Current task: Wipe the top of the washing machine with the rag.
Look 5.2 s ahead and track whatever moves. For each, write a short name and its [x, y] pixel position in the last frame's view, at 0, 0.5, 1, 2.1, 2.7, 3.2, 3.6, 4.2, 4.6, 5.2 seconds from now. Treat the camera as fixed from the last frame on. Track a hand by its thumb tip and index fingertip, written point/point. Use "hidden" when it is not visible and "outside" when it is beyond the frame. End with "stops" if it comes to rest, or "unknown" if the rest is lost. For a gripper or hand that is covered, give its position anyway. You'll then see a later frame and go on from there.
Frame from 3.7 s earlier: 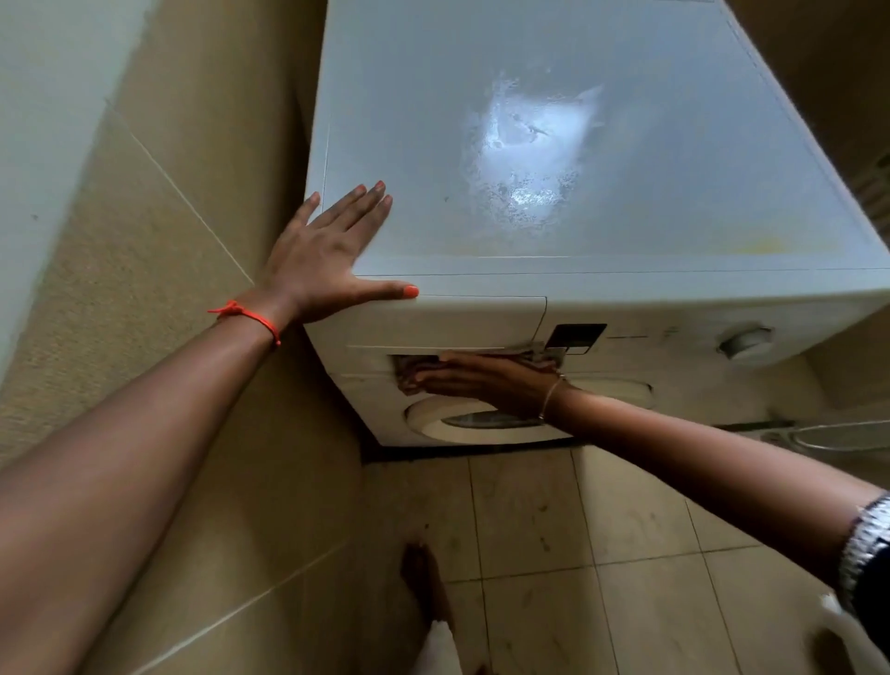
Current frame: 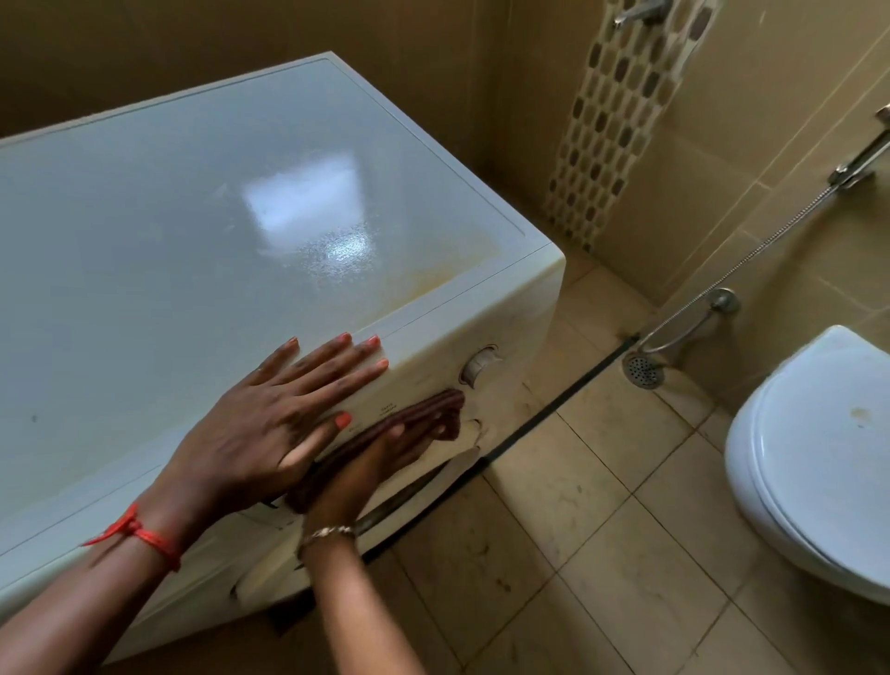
red checkered rag: hidden hidden [514, 246] [404, 327] outside hidden hidden outside outside outside

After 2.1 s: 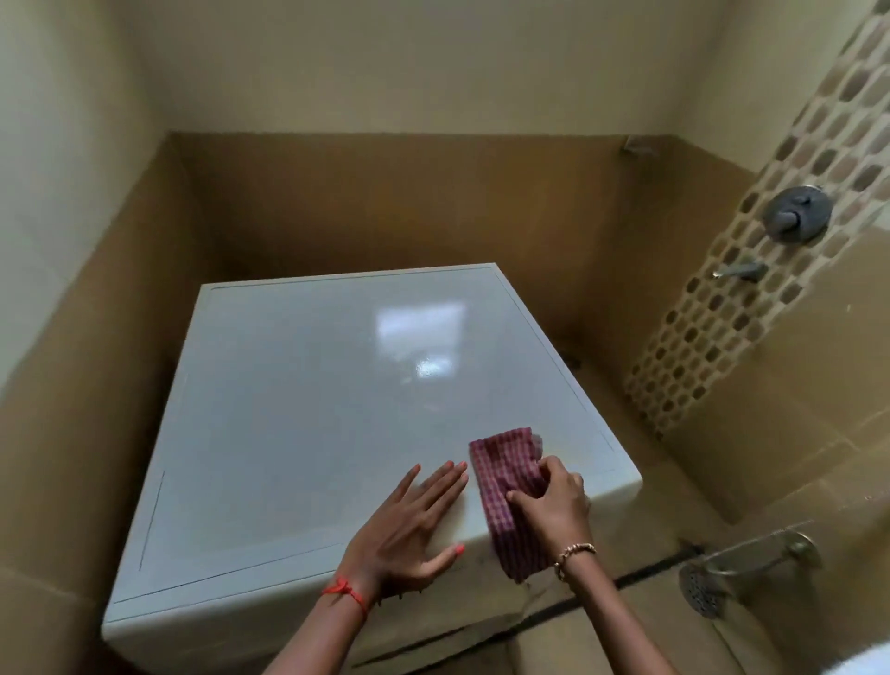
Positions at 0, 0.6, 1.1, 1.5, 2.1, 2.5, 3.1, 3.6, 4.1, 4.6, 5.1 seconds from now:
red checkered rag: [509, 494] [455, 373] [447, 193] [484, 159] [755, 204] [859, 210] [799, 168] [747, 163] [710, 147] [666, 145] [643, 149]
left hand: [465, 547]/[464, 478] [436, 333]/[441, 321] [354, 67]/[389, 123] [377, 94]/[429, 119] [684, 153]/[726, 170] [793, 173]/[825, 185] [754, 145]/[773, 152] [712, 147]/[725, 151] [682, 133]/[694, 134] [639, 130]/[647, 138] [620, 134]/[622, 148]
right hand: [506, 490]/[527, 473] [441, 376]/[448, 313] [525, 208]/[491, 183] [561, 124]/[538, 126] [836, 173]/[814, 178] outside [845, 149]/[843, 160] [777, 151]/[776, 153] [728, 136]/[730, 142] [684, 130]/[693, 136] [657, 138]/[661, 142]

